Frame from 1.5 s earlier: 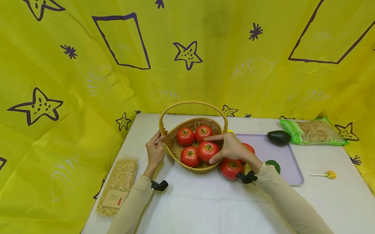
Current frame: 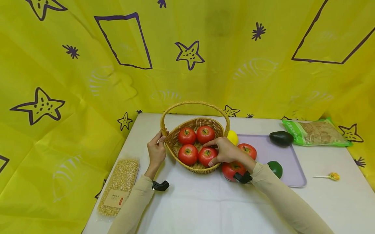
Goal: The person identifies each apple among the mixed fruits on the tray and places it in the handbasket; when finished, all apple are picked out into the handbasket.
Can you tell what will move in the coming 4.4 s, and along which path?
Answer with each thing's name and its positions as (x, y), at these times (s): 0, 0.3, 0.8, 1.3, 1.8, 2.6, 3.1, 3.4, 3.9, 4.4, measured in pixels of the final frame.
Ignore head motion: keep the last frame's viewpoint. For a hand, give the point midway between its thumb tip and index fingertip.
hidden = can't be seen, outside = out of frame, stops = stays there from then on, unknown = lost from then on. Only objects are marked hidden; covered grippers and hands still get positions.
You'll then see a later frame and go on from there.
red apple: (247, 152) (247, 152) (247, 152) (247, 152) (247, 152) (246, 153) (250, 149) (251, 147) (247, 140) (239, 141)
right hand: (209, 157) (209, 157) (215, 152) (241, 135) (247, 142) (246, 151) (250, 146) (252, 143) (250, 136) (242, 137)

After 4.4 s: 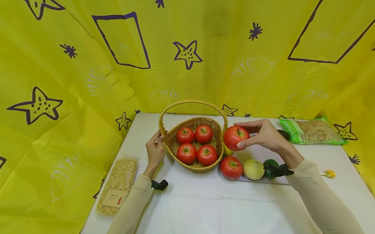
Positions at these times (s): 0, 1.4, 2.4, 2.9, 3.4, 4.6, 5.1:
red apple: (236, 138) (188, 138) (178, 136) (174, 138) (175, 139) stops
right hand: (239, 136) (190, 136) (178, 134) (174, 136) (175, 137) (181, 138) (201, 148)

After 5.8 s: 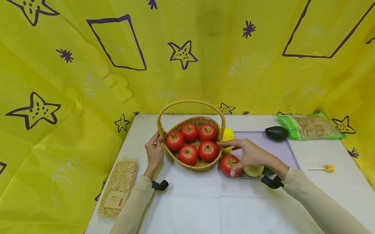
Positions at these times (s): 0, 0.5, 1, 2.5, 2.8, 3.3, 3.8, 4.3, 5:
red apple: (230, 165) (231, 166) (231, 165) (231, 147) (223, 143) (209, 141) (197, 142) (194, 138) (193, 135)
right hand: (227, 159) (232, 166) (233, 167) (235, 146) (228, 142) (214, 140) (202, 141) (197, 137) (196, 135)

